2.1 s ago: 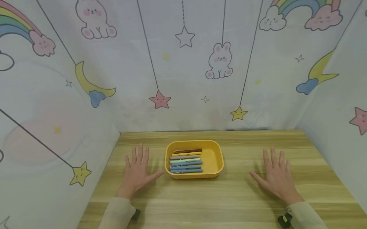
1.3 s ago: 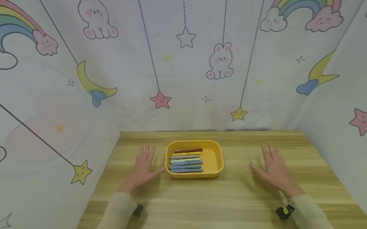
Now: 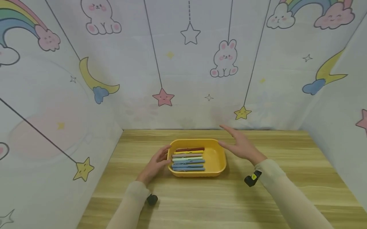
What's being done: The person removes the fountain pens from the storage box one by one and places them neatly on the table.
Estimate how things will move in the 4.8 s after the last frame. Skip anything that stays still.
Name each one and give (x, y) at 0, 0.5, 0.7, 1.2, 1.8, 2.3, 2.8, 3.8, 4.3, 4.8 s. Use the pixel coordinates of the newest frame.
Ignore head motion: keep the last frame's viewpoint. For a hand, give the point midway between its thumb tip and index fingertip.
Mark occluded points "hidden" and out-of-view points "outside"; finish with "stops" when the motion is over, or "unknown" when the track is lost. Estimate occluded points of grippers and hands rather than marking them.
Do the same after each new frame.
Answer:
right hand: (215, 133) (203, 133) (199, 136) (193, 142) (194, 148) (195, 149) (195, 150) (197, 150) (197, 145) (199, 144)

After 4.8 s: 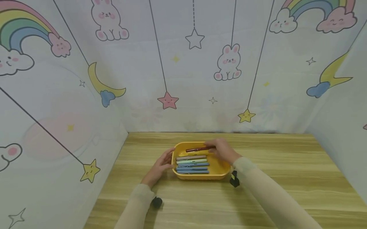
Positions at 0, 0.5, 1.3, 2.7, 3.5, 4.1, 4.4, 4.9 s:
dark red fountain pen: (200, 149) (203, 149) (209, 146) (240, 140) (248, 148) (248, 151) stops
right hand: (203, 146) (205, 146) (211, 144) (243, 140) (251, 147) (250, 150) stops

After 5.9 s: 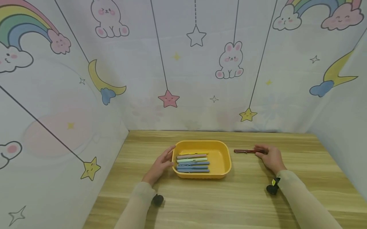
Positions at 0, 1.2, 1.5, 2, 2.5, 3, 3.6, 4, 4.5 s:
right hand: (251, 148) (252, 146) (249, 140) (234, 136) (217, 135) (206, 139) (201, 144) (200, 147) (200, 149)

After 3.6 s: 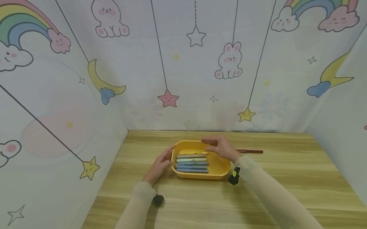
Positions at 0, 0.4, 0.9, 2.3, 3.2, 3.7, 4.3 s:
right hand: (200, 144) (199, 147) (199, 149) (200, 152) (200, 150) (200, 146) (201, 146)

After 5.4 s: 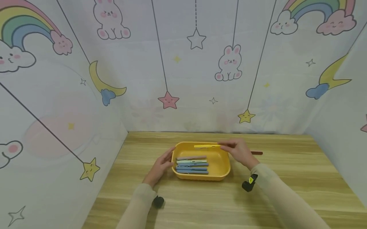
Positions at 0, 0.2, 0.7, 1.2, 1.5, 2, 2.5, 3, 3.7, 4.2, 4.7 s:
yellow fountain pen: (210, 146) (214, 144) (223, 143) (237, 144) (244, 145) (248, 150) (249, 157) stops
right hand: (215, 145) (219, 143) (228, 142) (241, 143) (248, 144) (253, 149) (253, 154) (253, 155) stops

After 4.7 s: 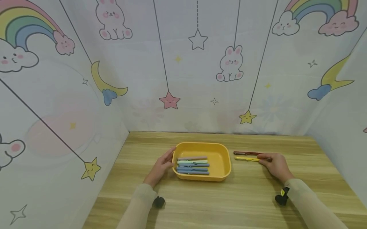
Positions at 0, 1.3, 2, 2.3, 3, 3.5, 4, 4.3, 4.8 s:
right hand: (253, 158) (253, 157) (254, 150) (249, 148) (232, 146) (220, 143) (210, 145) (206, 146) (201, 146)

